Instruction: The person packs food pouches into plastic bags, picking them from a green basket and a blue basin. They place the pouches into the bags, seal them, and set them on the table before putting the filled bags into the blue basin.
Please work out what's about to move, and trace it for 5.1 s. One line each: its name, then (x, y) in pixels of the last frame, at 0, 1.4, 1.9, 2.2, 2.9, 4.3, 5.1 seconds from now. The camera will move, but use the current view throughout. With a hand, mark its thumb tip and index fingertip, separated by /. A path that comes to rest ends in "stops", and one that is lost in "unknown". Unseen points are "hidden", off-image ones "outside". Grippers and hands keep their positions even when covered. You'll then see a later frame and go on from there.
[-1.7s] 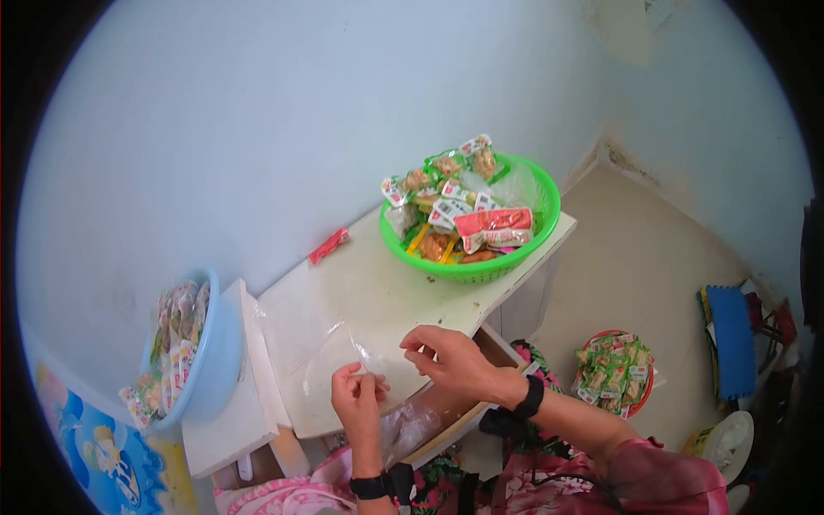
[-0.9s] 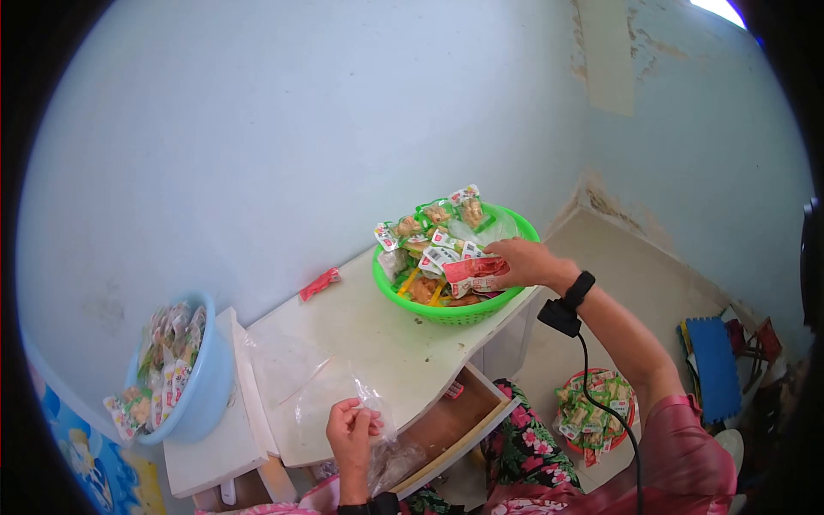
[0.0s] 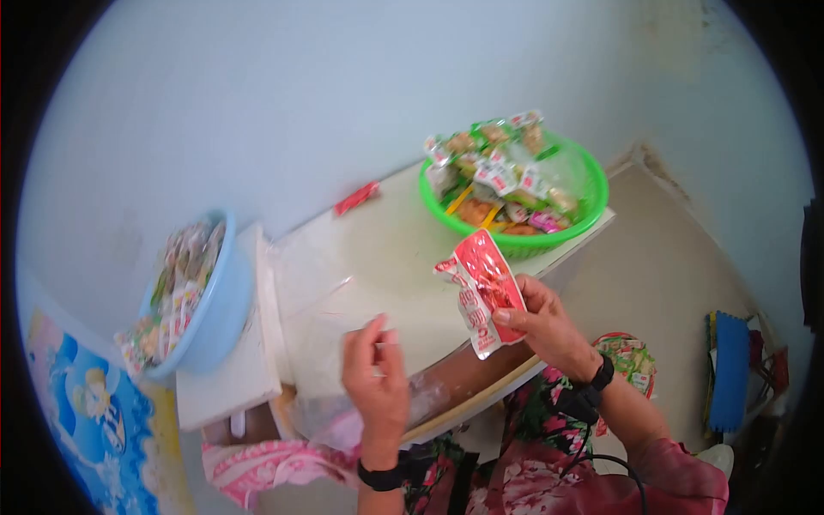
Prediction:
red and white food pouch: (483, 291) (448, 408) (452, 403) (438, 413) (477, 426) (436, 388) (493, 345)
left hand: (391, 336)/(382, 320) (441, 398)/(437, 389) (440, 404)/(436, 395) (432, 407)/(428, 403) (470, 432)/(470, 423) (425, 396)/(427, 390) (391, 370)/(375, 363)
right hand: (495, 313)/(498, 301) (443, 385)/(446, 376) (453, 405)/(443, 391) (445, 413)/(436, 394) (453, 423)/(455, 414) (468, 414)/(456, 387) (506, 361)/(498, 343)

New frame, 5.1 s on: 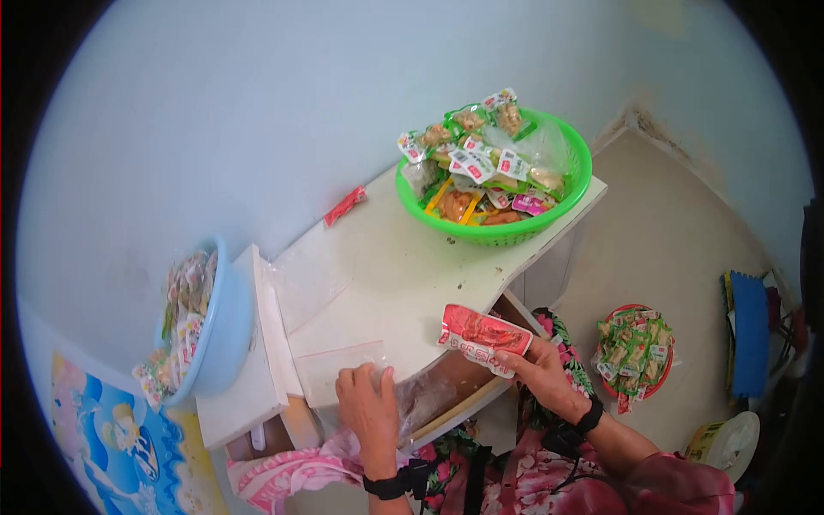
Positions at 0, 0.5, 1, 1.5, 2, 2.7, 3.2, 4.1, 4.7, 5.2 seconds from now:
clear zip plastic bag: (342, 382) (356, 356) (364, 339) (347, 341) (337, 354) stops
red and white food pouch: (484, 340) (487, 335) (486, 328) (487, 324) (485, 278) (541, 151) (542, 156) (545, 165) stops
green-edged food pouch: hidden hidden hidden hidden hidden hidden (480, 163) (489, 114) (453, 191) (429, 243)
green-edged food pouch: hidden hidden hidden hidden hidden hidden (474, 166) (476, 117) (420, 217) (381, 290)
green-edged food pouch: hidden hidden hidden hidden hidden hidden (474, 160) (480, 111) (410, 195) (363, 259)
left hand: (388, 373)/(373, 369) (392, 349)/(393, 340) (431, 353)/(410, 346) (413, 349)/(407, 348) (400, 359)/(389, 360) (402, 366)/(387, 359) (401, 368)/(387, 361) (399, 368)/(384, 361) (392, 381)/(377, 375) (394, 381)/(378, 374)
right hand: (500, 355)/(491, 337) (501, 352)/(491, 339) (502, 346)/(492, 333) (501, 339)/(491, 324) (504, 299)/(493, 275) (549, 144)/(561, 163) (477, 187)/(483, 147) (493, 119)/(451, 79) (376, 262)/(324, 234) (452, 171)/(451, 162)

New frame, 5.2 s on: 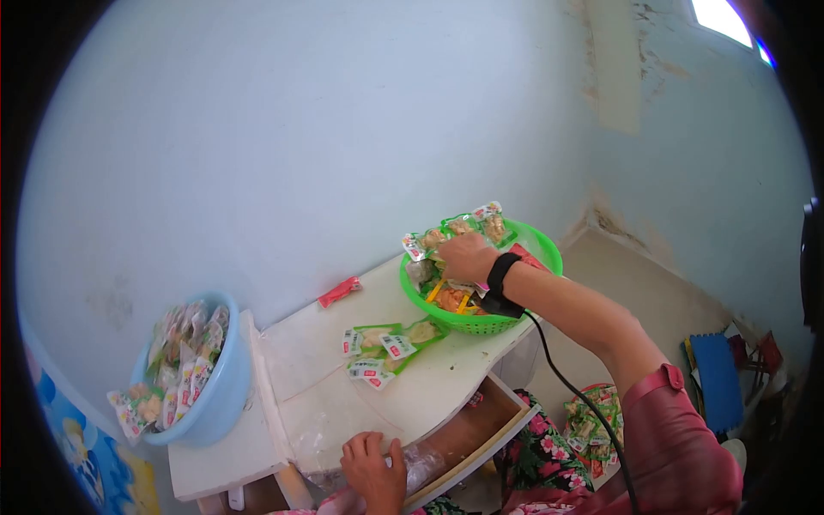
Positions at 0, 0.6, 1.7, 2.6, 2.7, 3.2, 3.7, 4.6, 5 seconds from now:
clear zip plastic bag: (335, 420) (335, 420) (335, 420) (335, 420) (335, 420) (346, 433) (361, 444) (368, 423) (363, 416)
green-edged food pouch: hidden hidden (373, 319) (423, 368) (425, 370) (468, 388) (459, 420) (382, 428) (369, 423)
left hand: (397, 445)/(382, 439) (395, 445)/(380, 437) (393, 445)/(381, 436) (382, 448)/(369, 432) (389, 440)/(374, 429) (411, 433)/(402, 438) (421, 449)/(417, 447) (415, 449)/(413, 444) (401, 447)/(398, 442)
right hand: (450, 270)/(449, 262) (452, 261)/(452, 260) (383, 339)/(388, 344) (418, 398)/(404, 364) (428, 393)/(414, 365) (477, 390)/(476, 380) (469, 411)/(467, 404) (412, 421)/(401, 409) (407, 437)/(392, 435)

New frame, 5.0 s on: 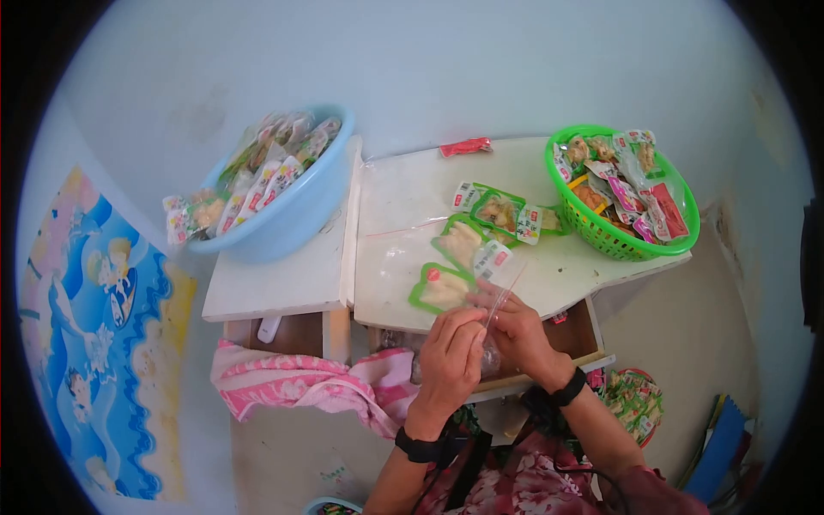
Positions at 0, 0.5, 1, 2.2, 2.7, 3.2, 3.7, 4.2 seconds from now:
clear zip plastic bag: (451, 281) (438, 290) (441, 292) (436, 291) (436, 291) (427, 288) (445, 295) (437, 304)
green-edged food pouch: (451, 292) (414, 300) (413, 300) (416, 299) (416, 299) (418, 299) (439, 305) (427, 322)
green-edged food pouch: (471, 248) (471, 248) (471, 248) (566, 270) (557, 293) (570, 296) (515, 304) (514, 315)
left hand: (482, 333)/(483, 326) (488, 326)/(490, 318) (493, 331)/(468, 295) (496, 319)/(474, 310) (504, 323)/(495, 316) (484, 308)/(480, 311) (516, 316)/(515, 310) (508, 289)/(508, 284)
right hand: (486, 324)/(473, 315) (473, 328)/(453, 299) (528, 304)/(518, 293) (593, 285)/(588, 288) (590, 296)/(577, 302) (593, 307)/(588, 297) (541, 306)/(534, 299) (527, 306)/(520, 308)

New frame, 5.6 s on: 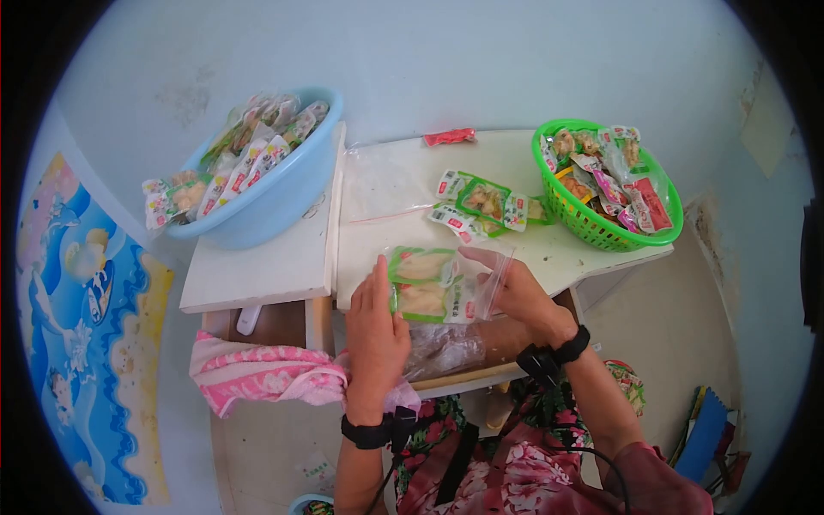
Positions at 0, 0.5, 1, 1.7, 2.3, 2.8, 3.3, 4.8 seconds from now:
clear zip plastic bag: (444, 283) (463, 280) (452, 282) stops
green-edged food pouch: (534, 210) (534, 210) (529, 214) (520, 219) (554, 283) (568, 284) (547, 315) (497, 305)
left hand: (393, 315)/(378, 259) (443, 316)/(450, 285) (438, 326)/(444, 291) (432, 321)/(438, 284) (471, 340)/(474, 299) (502, 338)/(494, 302) (494, 321)/(497, 316) (503, 332)/(504, 328)
right hand: (477, 282)/(461, 260) (552, 263)/(537, 264) (485, 235)/(478, 215) (532, 219)/(522, 212) (576, 316)/(583, 284) (591, 295)/(593, 281) (578, 318)/(569, 315) (523, 316)/(514, 314)

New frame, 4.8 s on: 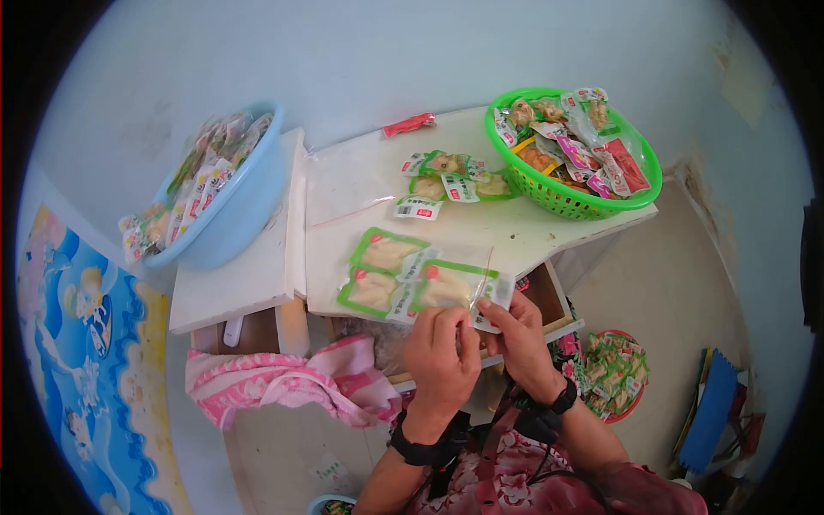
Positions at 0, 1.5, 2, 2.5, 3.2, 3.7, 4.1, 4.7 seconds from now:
clear zip plastic bag: (415, 278) (384, 281) (387, 284) (394, 289) (402, 280) stops
green-edged food pouch: (379, 295) (349, 302) (346, 302) (351, 298) (369, 295) (376, 295) (374, 295) (379, 300)
green-edged food pouch: (463, 291) (377, 300) (377, 302) (389, 299) hidden hidden hidden hidden
green-edged food pouch: (422, 197) (422, 197) (419, 199) (495, 253) (495, 261) (496, 261) (532, 280) (467, 291)
left hand: (463, 320)/(462, 316) (417, 312)/(414, 308) (421, 322)/(416, 317) (432, 328)/(416, 310) (443, 305)/(436, 278) (450, 299)/(446, 274) (438, 290)/(432, 282) (468, 297)/(466, 289)
right hand: (485, 301)/(477, 299) (473, 282)/(465, 292) (439, 214)/(423, 200) (536, 245)/(522, 238) (517, 275)/(532, 247) (536, 289)/(520, 256) (562, 282)/(548, 273) (497, 289)/(482, 290)

